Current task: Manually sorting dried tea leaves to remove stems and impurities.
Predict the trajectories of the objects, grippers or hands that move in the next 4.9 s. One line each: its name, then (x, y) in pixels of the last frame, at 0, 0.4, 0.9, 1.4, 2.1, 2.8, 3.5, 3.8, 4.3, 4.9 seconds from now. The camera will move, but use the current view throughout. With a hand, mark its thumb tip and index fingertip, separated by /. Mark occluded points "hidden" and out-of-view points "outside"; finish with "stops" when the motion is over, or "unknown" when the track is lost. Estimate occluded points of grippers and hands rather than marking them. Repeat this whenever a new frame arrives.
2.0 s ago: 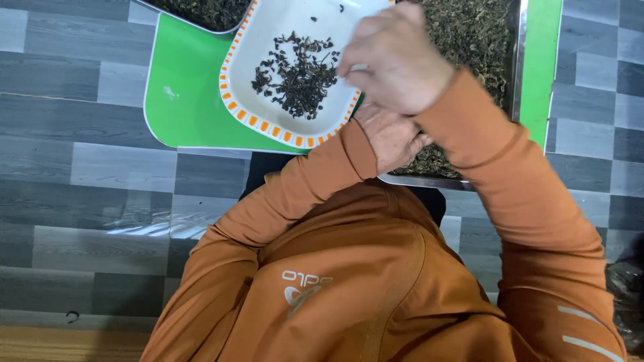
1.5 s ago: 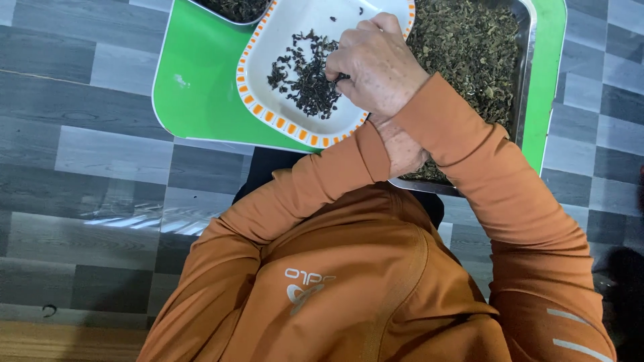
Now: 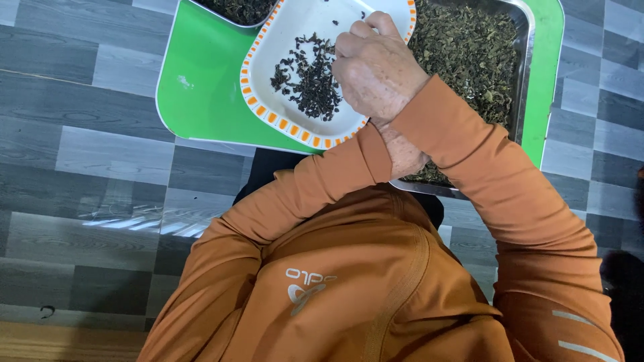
left hand: (341, 158)/(342, 153) (342, 159)/(343, 154) (343, 163)/(345, 157) (419, 143)/(421, 134) (434, 145)/(436, 130) (429, 144)/(431, 132) (433, 151)/(429, 128) (428, 150)/(426, 127) (420, 156)/(422, 134) (423, 158)/(430, 142)
right hand: (346, 71)/(345, 78) (340, 73)/(340, 81) (344, 70)/(342, 74) (346, 67)/(344, 75) (344, 65)/(337, 58) (328, 85)/(322, 80) (483, 72)/(474, 47) (461, 93)/(452, 87) (464, 98)/(450, 100) (477, 74)/(465, 70)

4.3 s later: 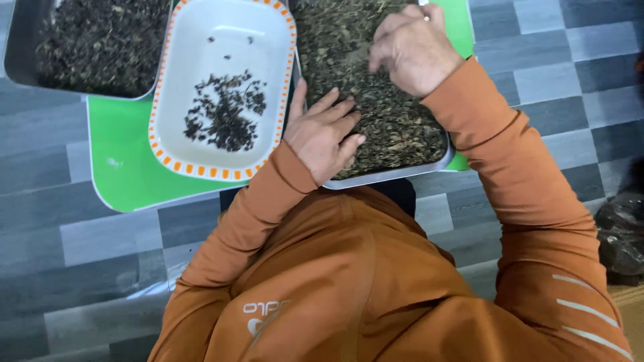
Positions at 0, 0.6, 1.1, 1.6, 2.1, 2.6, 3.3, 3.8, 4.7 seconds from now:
left hand: (359, 139)/(356, 116) (360, 141)/(363, 122) (357, 142)/(360, 124) (355, 143)/(360, 125) (355, 144)/(359, 128) (354, 146)/(359, 129) (354, 146)/(357, 126) stops
right hand: (389, 60)/(375, 69) (394, 30)/(380, 32) (388, 32)/(379, 35) (373, 36)/(373, 39) (392, 29)/(386, 33) (385, 32)/(374, 42) (350, 29)/(341, 33) (386, 70)/(377, 72) (368, 84)/(367, 72)

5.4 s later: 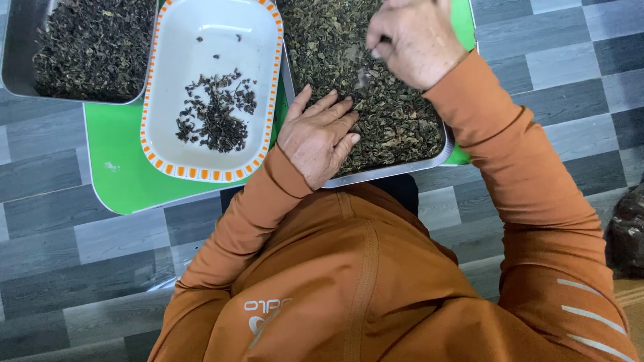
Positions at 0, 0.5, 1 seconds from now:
right hand: (381, 44)/(375, 49) (366, 26)/(359, 32) (387, 54)/(378, 57)

